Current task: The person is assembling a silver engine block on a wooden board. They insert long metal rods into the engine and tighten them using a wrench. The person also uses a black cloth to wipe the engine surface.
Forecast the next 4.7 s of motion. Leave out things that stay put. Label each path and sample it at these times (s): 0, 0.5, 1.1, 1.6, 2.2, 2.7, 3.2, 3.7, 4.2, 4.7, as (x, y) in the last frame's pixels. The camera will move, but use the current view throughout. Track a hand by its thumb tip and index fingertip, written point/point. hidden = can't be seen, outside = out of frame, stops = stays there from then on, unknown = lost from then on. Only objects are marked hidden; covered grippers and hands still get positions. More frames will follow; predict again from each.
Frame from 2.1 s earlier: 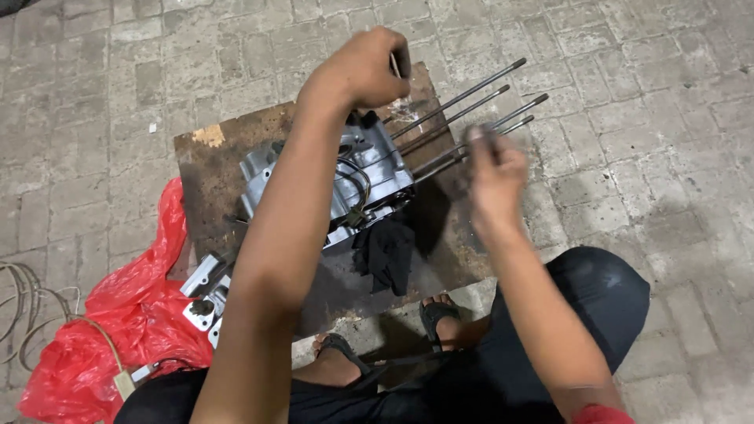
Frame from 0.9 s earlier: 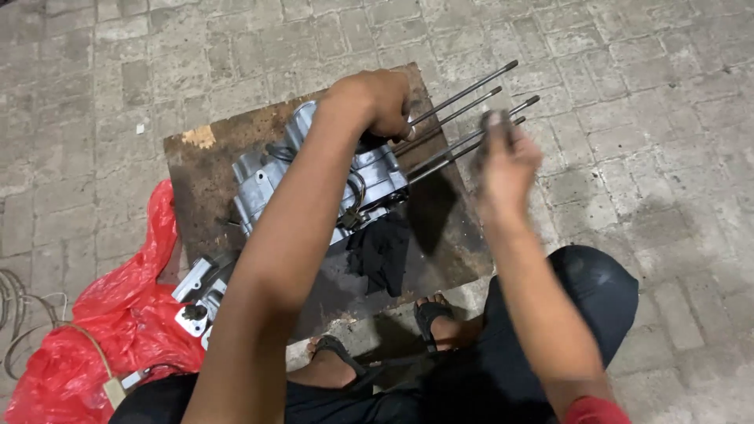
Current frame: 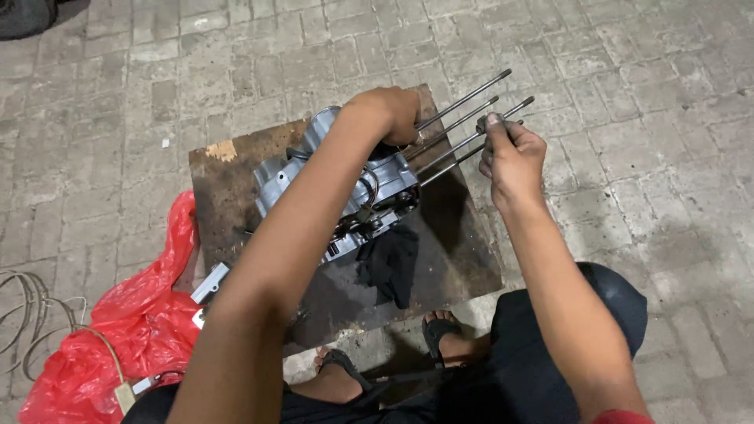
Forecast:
silver engine block with long studs: (344, 188) (341, 203) (345, 213) (347, 213) (343, 211) stops
small dark piece of sandpaper: (487, 124) (462, 116) (430, 164) (453, 135) (445, 144) (426, 148) (450, 100) (443, 116) (443, 119) (420, 147)
left hand: (410, 137)/(405, 131) (389, 145)/(387, 135) (389, 147)/(381, 153) (393, 152)/(378, 146) (399, 155)/(390, 144) (388, 144)/(375, 141) (395, 145)/(370, 142) (389, 142)/(380, 132) (387, 142)/(375, 138) (386, 143)/(372, 143)
right hand: (491, 116)/(480, 130) (455, 115)/(456, 134) (421, 164)/(428, 181) (451, 132)/(458, 152) (441, 144)/(449, 164) (424, 151)/(426, 175) (449, 91)/(453, 121) (443, 114)/(438, 125) (440, 114)/(438, 133) (415, 150)/(418, 167)

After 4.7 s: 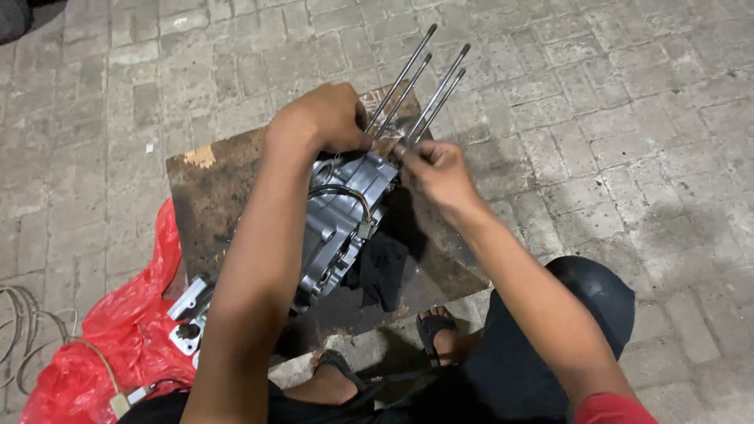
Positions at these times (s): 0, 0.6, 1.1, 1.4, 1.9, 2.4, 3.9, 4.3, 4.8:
small dark piece of sandpaper: (403, 148) (449, 81) (449, 75) (415, 125) (404, 150) (407, 152) (407, 149) stops
left hand: (368, 146)/(353, 146) (376, 141)/(355, 145) (366, 147)/(362, 135) (368, 141)/(364, 132) (369, 143)/(364, 134) (372, 144)/(368, 133) (392, 145)/(397, 141) (396, 143)/(407, 133) (353, 126)/(378, 113)
right hand: (398, 151)/(402, 169) (448, 71)/(453, 98) (449, 67)/(445, 87) (407, 120)/(410, 144) (408, 153)/(410, 163) (397, 152)/(409, 152) (398, 145)/(403, 153) (404, 148)/(411, 162) (398, 151)/(394, 158)

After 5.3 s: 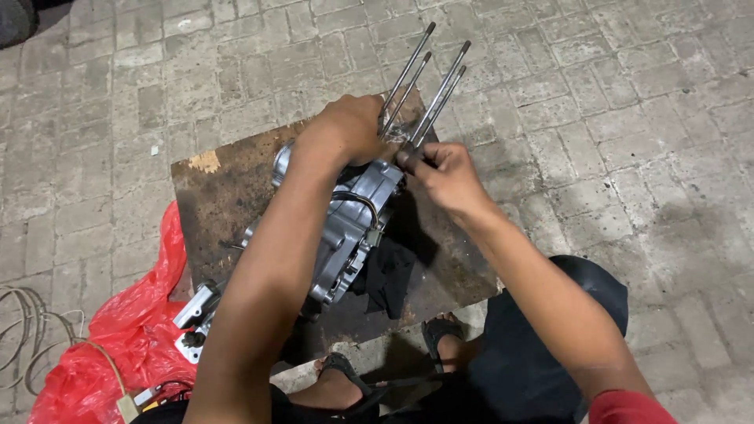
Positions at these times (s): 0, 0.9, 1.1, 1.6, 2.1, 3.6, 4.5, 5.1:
silver engine block with long studs: (330, 220) (333, 219) (338, 214) (340, 218) (320, 229) (331, 208) stops
small dark piece of sandpaper: (408, 157) (410, 149) (407, 125) (411, 115) (418, 135) (432, 186) (458, 160) (426, 182)
left hand: (385, 154)/(379, 125) (373, 141)/(370, 135) (370, 134)/(365, 130) (358, 131)/(363, 131) (351, 141)/(345, 127) (323, 256)/(324, 223) (322, 254)/(326, 227) (316, 253)/(326, 232)
right hand: (397, 158)/(408, 178) (401, 150)/(407, 167) (400, 125)/(403, 139) (405, 115)/(420, 140) (407, 132)/(427, 161) (417, 183)/(422, 200) (451, 155)/(453, 181) (414, 179)/(412, 191)

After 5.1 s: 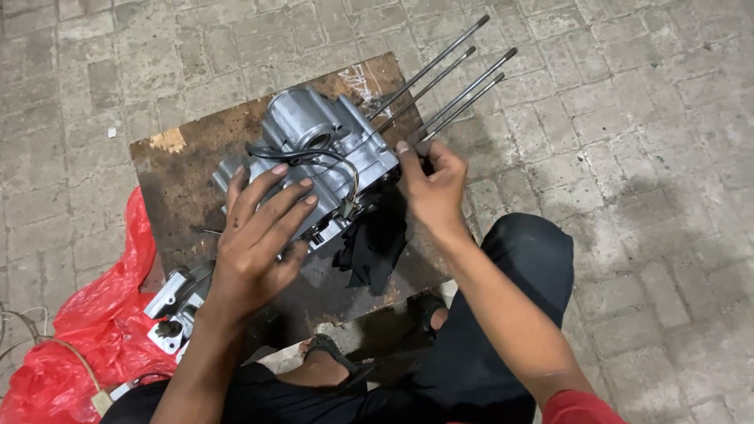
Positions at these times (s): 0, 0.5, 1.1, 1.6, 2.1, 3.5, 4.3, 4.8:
small dark piece of sandpaper: (415, 148) (465, 93) (453, 98) (415, 143) (415, 146) (456, 110) (454, 104) (438, 126)
right hand: (402, 145)/(400, 158) (457, 91)/(455, 107) (451, 94)/(455, 115) (408, 147)/(410, 166) (410, 151)/(428, 176) (460, 112)/(455, 129) (460, 106)/(454, 128) (437, 127)/(431, 146)

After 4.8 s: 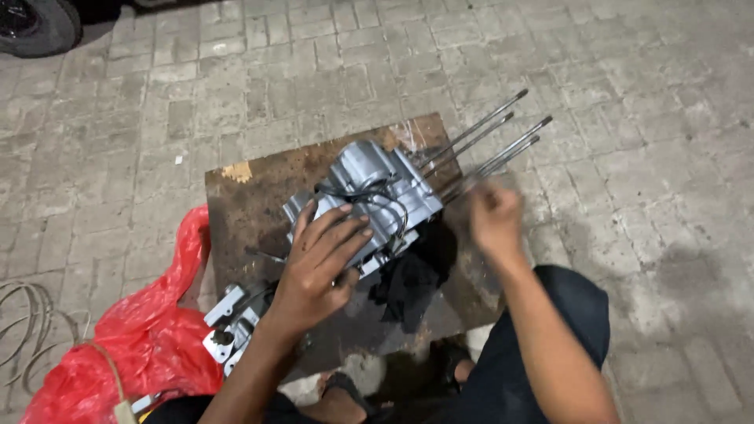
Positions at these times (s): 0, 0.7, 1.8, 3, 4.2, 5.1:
small dark piece of sandpaper: (479, 186) (508, 158) hidden hidden hidden hidden
black cloth: (404, 287) (404, 287) (428, 262) (503, 164) (489, 181) (485, 184)
left hand: (352, 256)/(374, 233) (355, 261)/(373, 237) (354, 263)/(373, 239) (354, 265)/(375, 240) (377, 278)/(353, 214) (362, 267)/(335, 209)
right hand: (478, 187)/(472, 203) (522, 174)/(511, 189) (457, 238)/(452, 247) (519, 152)/(512, 156) (467, 198)/(473, 191) (462, 196)/(463, 186)

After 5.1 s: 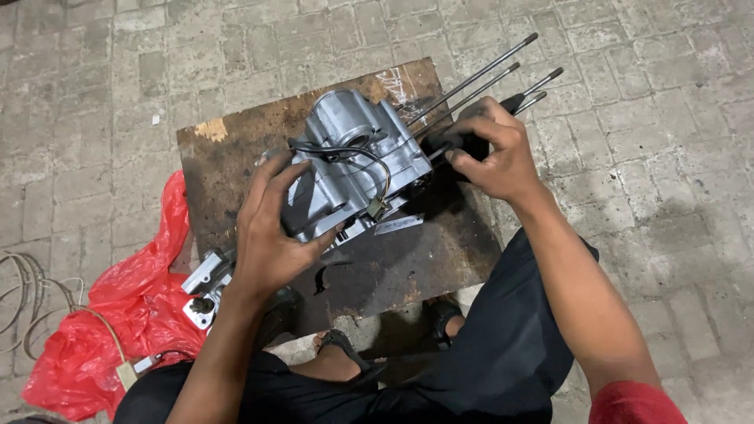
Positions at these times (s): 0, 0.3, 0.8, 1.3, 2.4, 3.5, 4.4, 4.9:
black cloth: (474, 133) (479, 131) (489, 106) (544, 78) (416, 263) stops
left hand: (339, 226)/(305, 164) (344, 230)/(288, 156) (347, 233)/(282, 147) (346, 234)/(280, 145) (347, 236)/(283, 149) stops
right hand: (449, 148)/(450, 137) (518, 101)/(517, 95) (490, 140)/(473, 122) (501, 85)/(511, 87) (444, 153)/(445, 157) (443, 155)/(455, 174) (498, 126)/(447, 158) (508, 124)/(459, 151)

